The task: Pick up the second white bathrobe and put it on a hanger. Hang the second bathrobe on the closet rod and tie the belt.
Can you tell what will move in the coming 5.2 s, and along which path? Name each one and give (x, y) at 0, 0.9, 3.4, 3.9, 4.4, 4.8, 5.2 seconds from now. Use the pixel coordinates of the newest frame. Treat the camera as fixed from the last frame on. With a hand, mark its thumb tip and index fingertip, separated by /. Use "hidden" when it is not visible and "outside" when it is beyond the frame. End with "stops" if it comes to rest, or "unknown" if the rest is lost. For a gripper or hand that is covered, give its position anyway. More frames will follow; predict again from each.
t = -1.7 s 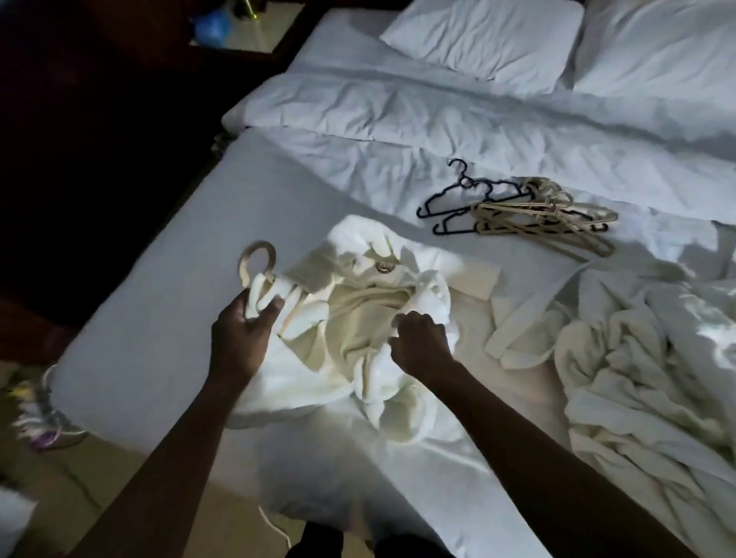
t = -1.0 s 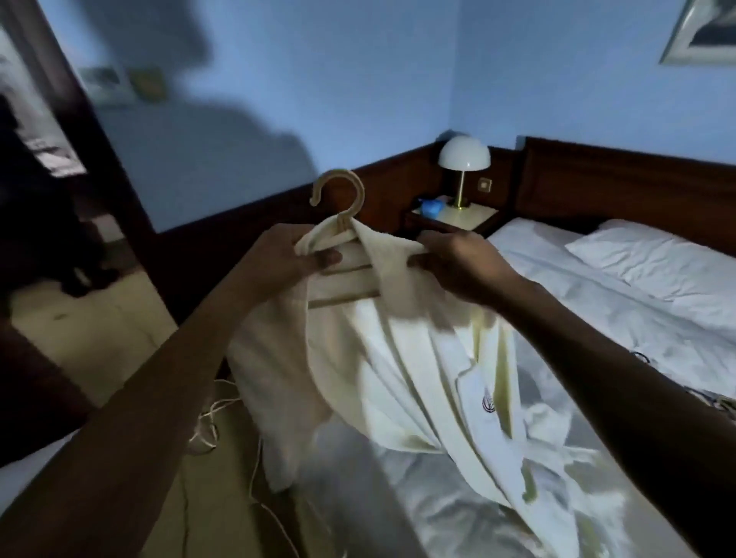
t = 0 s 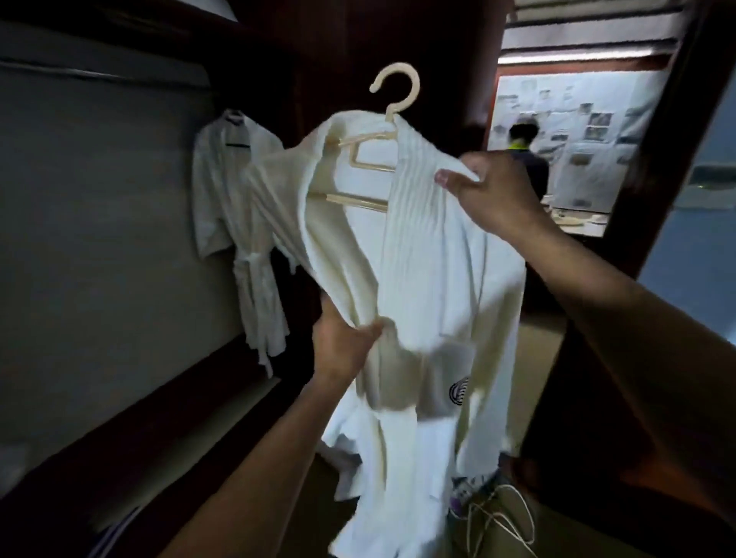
white bathrobe: (403, 334) (229, 232) (209, 195) (205, 195) (201, 197) (190, 201) (186, 224)
beige plastic hanger: (377, 152) (220, 123) (202, 121) stops
white bathrobe belt: hidden hidden hidden (191, 284) (191, 284) (191, 284) (213, 268)
left hand: (392, 324)/(349, 291) (158, 209)/(162, 219) unknown
right hand: (437, 169)/(471, 191) (252, 130)/(263, 139) (232, 124)/(240, 126) (246, 148)/(257, 147) (220, 217)/(225, 223) (215, 290)/(209, 287) (199, 285)/(204, 286)

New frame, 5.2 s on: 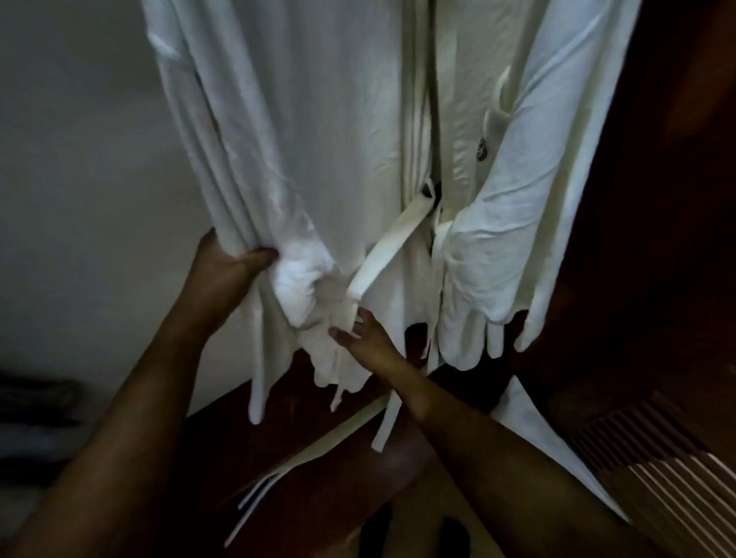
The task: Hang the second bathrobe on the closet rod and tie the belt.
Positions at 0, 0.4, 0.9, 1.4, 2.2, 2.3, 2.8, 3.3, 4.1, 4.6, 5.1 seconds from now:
white bathrobe: (305, 184) (349, 166) (418, 116) (435, 105) (348, 118) (344, 123) (350, 122) (376, 119) (406, 89) (405, 88) (448, 51)
white bathrobe belt: (362, 288) (420, 343) (535, 358) (631, 400) hidden hidden hidden (403, 388) (429, 340) (440, 319) hidden
left hand: (274, 257)/(271, 221) (374, 252)/(319, 194) (486, 223)/(427, 178) (489, 199)/(431, 170) outside outside outside (271, 72)/(276, 74) (381, 166)/(356, 132) (373, 164)/(342, 121) (483, 182)/(444, 138)
right hand: (330, 329)/(344, 315) (428, 347)/(427, 336) (553, 374)/(552, 380) outside outside outside unknown

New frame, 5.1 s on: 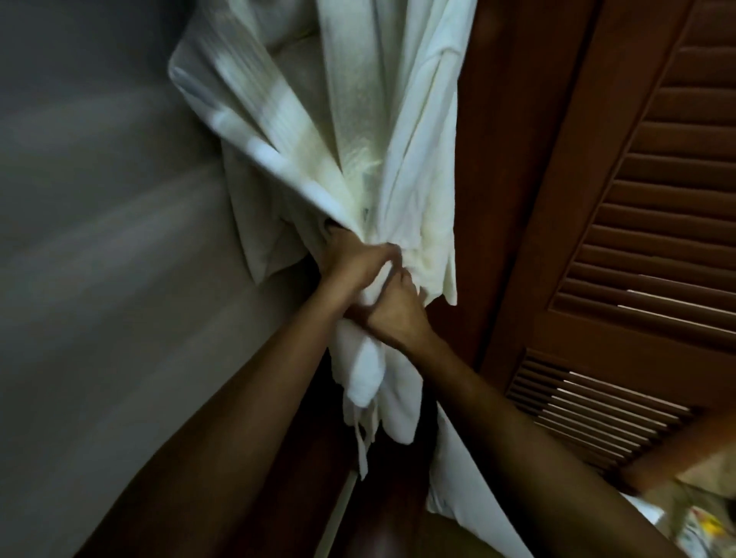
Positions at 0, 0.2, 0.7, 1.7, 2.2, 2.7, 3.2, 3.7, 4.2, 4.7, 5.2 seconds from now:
white bathrobe: (345, 173) (337, 190) (353, 201) (323, 245) (336, 263) (341, 257) (341, 258) (342, 258) (336, 261) stops
white bathrobe belt: hidden hidden hidden (321, 490) (411, 495) (444, 467) (457, 453) (456, 453) (425, 461) (420, 454) (404, 444)
left hand: (401, 244)/(353, 225) (381, 251)/(376, 242) (374, 357)/(373, 338) (346, 519)/(345, 527) (440, 503)/(435, 508) (428, 445)/(434, 443) (446, 445)/(447, 435) (434, 430)/(431, 431) (432, 476)/(426, 482) (410, 457)/(405, 446) (401, 461)/(399, 444)
right hand: (340, 294)/(394, 253) (387, 271)/(402, 254) (410, 298)/(421, 270) (482, 431)/(479, 405) (469, 493)/(455, 475) (467, 504)/(466, 513) (477, 479)/(468, 473) (472, 457)/(479, 486) (424, 437)/(401, 440) (422, 433)/(429, 397) (394, 412)/(411, 430)

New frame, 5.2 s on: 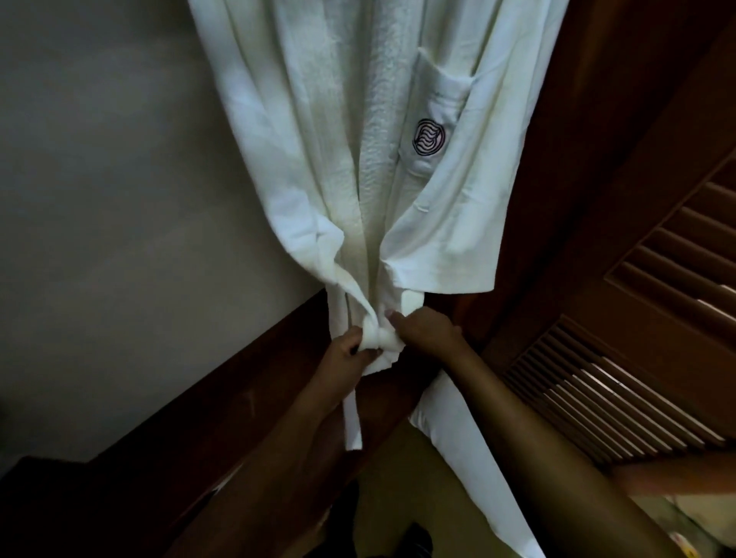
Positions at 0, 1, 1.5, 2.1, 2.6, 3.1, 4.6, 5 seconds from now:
white bathrobe: (368, 144) (362, 149) (360, 139) (354, 126) (358, 116) (359, 127) (353, 65) (358, 69)
white bathrobe belt: (377, 334) (337, 307) (343, 288) (342, 228) (350, 226) (343, 229) (346, 211) (346, 211)
left hand: (374, 350)/(378, 337) (329, 312)/(322, 315) (339, 281)/(344, 276) (340, 227)/(346, 223) (316, 266)/(314, 266) (304, 287)/(305, 283) outside outside
right hand: (383, 308)/(397, 333) (459, 303)/(467, 295) (380, 248)/(371, 216) (348, 246)/(368, 222) (458, 121)/(443, 127) (350, 296)/(341, 288) outside outside

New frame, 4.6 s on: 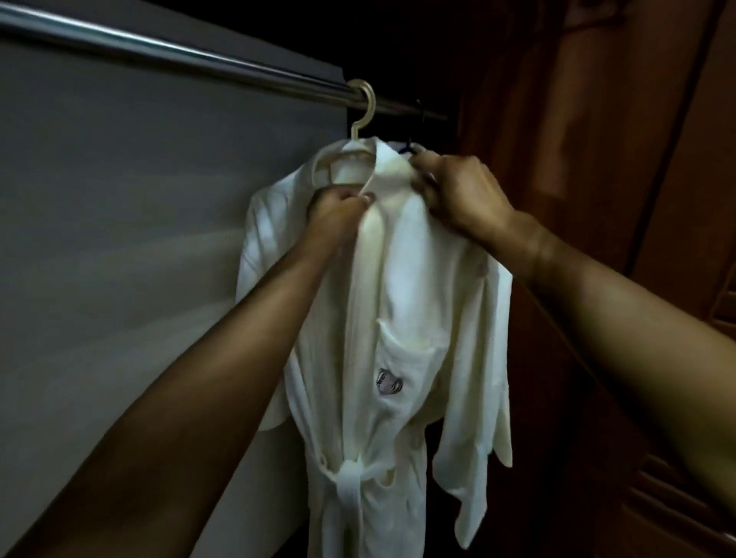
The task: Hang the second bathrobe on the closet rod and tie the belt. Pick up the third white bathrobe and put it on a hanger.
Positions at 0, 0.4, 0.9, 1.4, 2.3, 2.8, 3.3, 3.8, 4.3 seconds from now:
white bathrobe: (368, 357) (370, 355) (385, 332) (407, 324) (394, 347) (408, 354) (408, 354) hidden hidden
left hand: (378, 198)/(372, 215) (355, 158)/(360, 149) (365, 143)/(373, 151) (399, 151)/(400, 155) (385, 243)/(387, 239) (484, 349)/(500, 341) outside unknown
right hand: (414, 180)/(411, 171) (412, 183)/(397, 159) (469, 193)/(451, 174) (502, 159)/(494, 174) (506, 326)/(513, 316) (641, 485)/(624, 448) unknown

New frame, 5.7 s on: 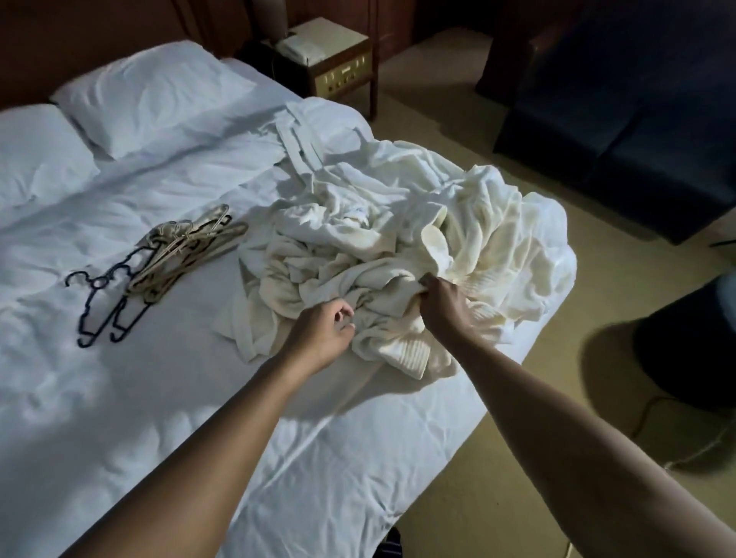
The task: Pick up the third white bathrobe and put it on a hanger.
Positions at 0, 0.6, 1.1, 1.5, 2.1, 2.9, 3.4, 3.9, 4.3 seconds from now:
white bathrobe: (397, 305) (386, 323) (293, 341) (343, 297) (380, 122) (378, 254) (362, 241) (106, 72) hidden
left hand: (354, 327)/(352, 315) (330, 334)/(331, 304) (209, 407)/(239, 385) (251, 368)/(252, 351) (312, 158)/(301, 141) (311, 318)/(312, 297) (283, 276)/(291, 254) (147, 148)/(84, 116) unknown
right hand: (431, 302)/(422, 291) (453, 350)/(472, 299) (363, 260)/(381, 235) (332, 297)/(307, 250) (390, 51)/(402, 57) (398, 315)/(394, 300) (377, 239)/(359, 230) outside unknown

